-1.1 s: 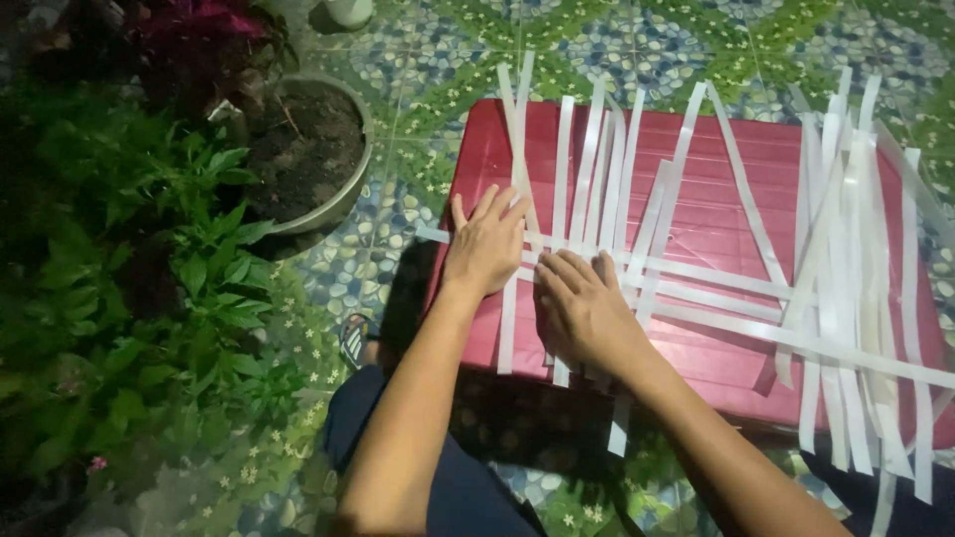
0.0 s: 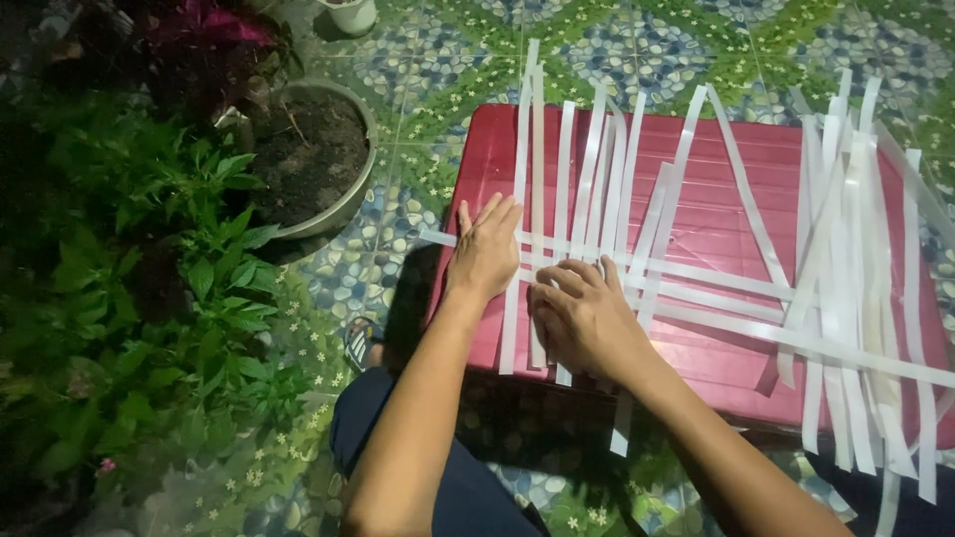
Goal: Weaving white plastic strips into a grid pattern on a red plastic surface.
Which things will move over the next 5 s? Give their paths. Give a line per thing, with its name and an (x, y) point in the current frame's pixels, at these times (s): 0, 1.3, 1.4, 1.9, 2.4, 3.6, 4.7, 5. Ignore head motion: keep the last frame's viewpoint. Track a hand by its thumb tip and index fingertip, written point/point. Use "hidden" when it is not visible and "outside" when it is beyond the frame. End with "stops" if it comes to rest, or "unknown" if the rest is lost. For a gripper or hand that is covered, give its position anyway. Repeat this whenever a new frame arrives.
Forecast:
right hand: (540, 310)/(530, 297) (534, 311)/(536, 264) (534, 310)/(536, 263) (534, 313)/(539, 259) (550, 311)/(557, 243) (577, 306)/(572, 245) (565, 310)/(571, 251) (563, 311)/(573, 250)

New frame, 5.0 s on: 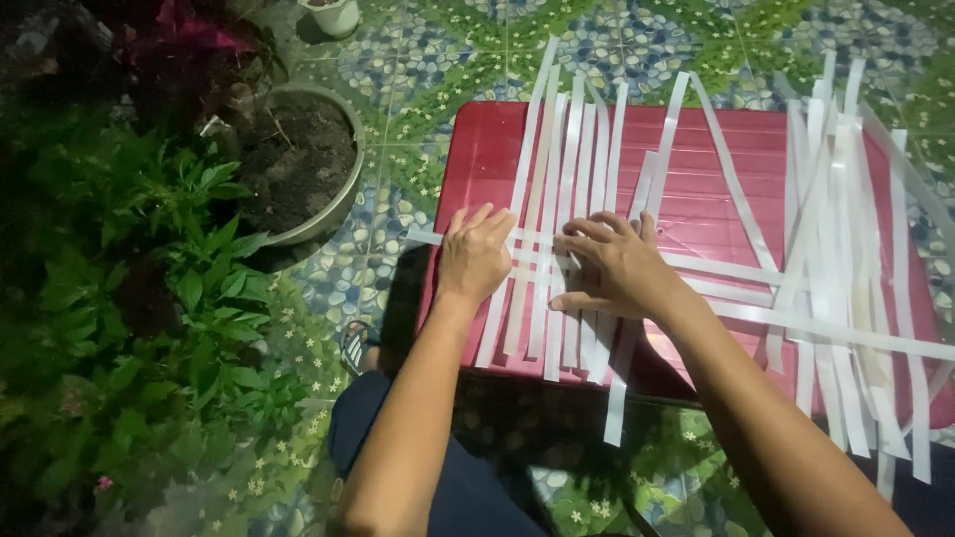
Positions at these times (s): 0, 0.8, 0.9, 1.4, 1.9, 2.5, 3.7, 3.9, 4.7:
right hand: (552, 307)/(560, 245) (571, 301)/(576, 242) (568, 303)/(575, 242) (589, 306)/(592, 239) (614, 312)/(618, 231) (617, 321)/(639, 218) (723, 300)/(741, 207) (756, 276)/(782, 224) (778, 286)/(806, 261)

